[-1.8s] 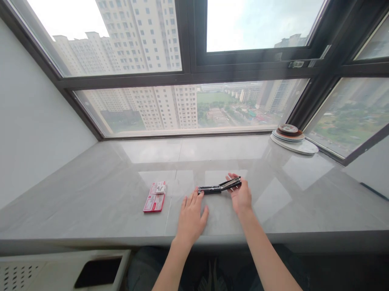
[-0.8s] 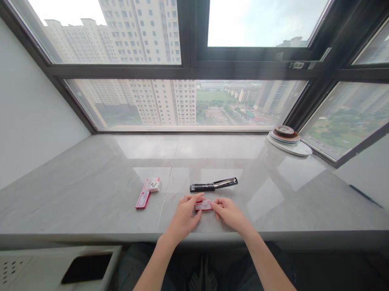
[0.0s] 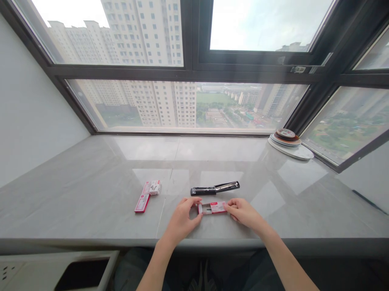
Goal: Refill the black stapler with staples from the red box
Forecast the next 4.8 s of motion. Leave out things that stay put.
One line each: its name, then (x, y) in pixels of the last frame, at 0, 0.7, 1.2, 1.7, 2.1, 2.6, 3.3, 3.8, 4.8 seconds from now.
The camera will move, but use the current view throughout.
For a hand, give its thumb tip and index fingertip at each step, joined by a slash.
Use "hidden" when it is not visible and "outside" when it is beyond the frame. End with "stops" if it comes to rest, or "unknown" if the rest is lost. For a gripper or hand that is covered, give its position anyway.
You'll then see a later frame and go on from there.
black stapler: (215, 189) (215, 189) (215, 189) (215, 189) (215, 189) (218, 197) (215, 199) (215, 199) (210, 200)
red staple box: (214, 208) (206, 209) (213, 209) (210, 212) (210, 214) stops
strip of staples: hidden hidden (217, 206) (211, 214) (211, 214) (209, 216) (199, 201) (200, 201) hidden
left hand: (199, 214)/(203, 201) (199, 216)/(203, 200) (200, 215)/(204, 201) (200, 208)/(201, 204) (195, 199)/(191, 190) (199, 206)/(199, 198) stops
right hand: (223, 205)/(227, 212) (212, 208)/(210, 211) (221, 205)/(221, 206) (219, 217)/(216, 210) (213, 214)/(212, 205) (209, 213)/(208, 212) (204, 200)/(201, 200) (203, 201)/(201, 199) (218, 194)/(219, 190)

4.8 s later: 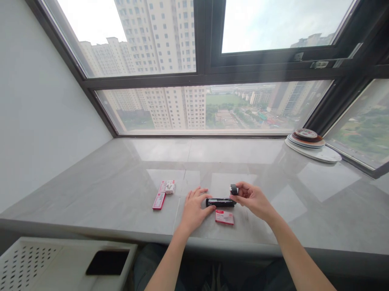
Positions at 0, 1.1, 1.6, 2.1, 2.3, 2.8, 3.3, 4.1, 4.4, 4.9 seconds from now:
black stapler: (224, 200) (239, 200) (227, 205) stops
red staple box: (224, 217) (211, 212) (220, 213) (225, 218) stops
red staple box: (159, 200) (159, 200) (159, 200) (163, 204) (179, 213) (218, 209) (222, 210) (226, 214) stops
red staple box: (162, 188) (162, 188) (162, 188) (162, 188) (162, 188) (162, 188) (162, 188) (163, 205) (215, 209) (221, 207)
left hand: (214, 207)/(213, 200) (206, 220)/(217, 204) (220, 223)/(225, 203) (167, 206)/(165, 195) (180, 218)/(181, 201) (224, 220)/(222, 203) (230, 230)/(228, 201) (166, 212)/(167, 198) (217, 220)/(220, 199) (229, 224)/(228, 200)
right hand: (233, 195)/(233, 191) (240, 193)/(238, 191) (229, 198)/(226, 194) (228, 198)/(228, 194) stops

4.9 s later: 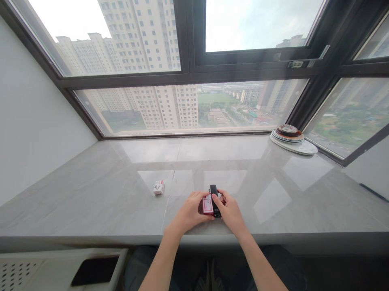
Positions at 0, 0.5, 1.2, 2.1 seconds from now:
black stapler: (215, 201) (215, 202) (214, 201) (272, 189)
red staple box: (208, 214) (208, 214) (207, 218) (272, 202)
red staple box: (208, 212) (208, 212) (207, 215) (272, 201)
red staple box: (207, 204) (207, 205) (206, 206) (269, 194)
small white box: (159, 188) (159, 188) (204, 191) (258, 179)
left hand: (214, 219)/(213, 196) (181, 191)/(179, 184) (203, 186)/(207, 190) (262, 180)/(247, 173)
right hand: (216, 195)/(215, 192) (222, 203)/(226, 193) (212, 218)/(211, 200) (270, 205)/(266, 199)

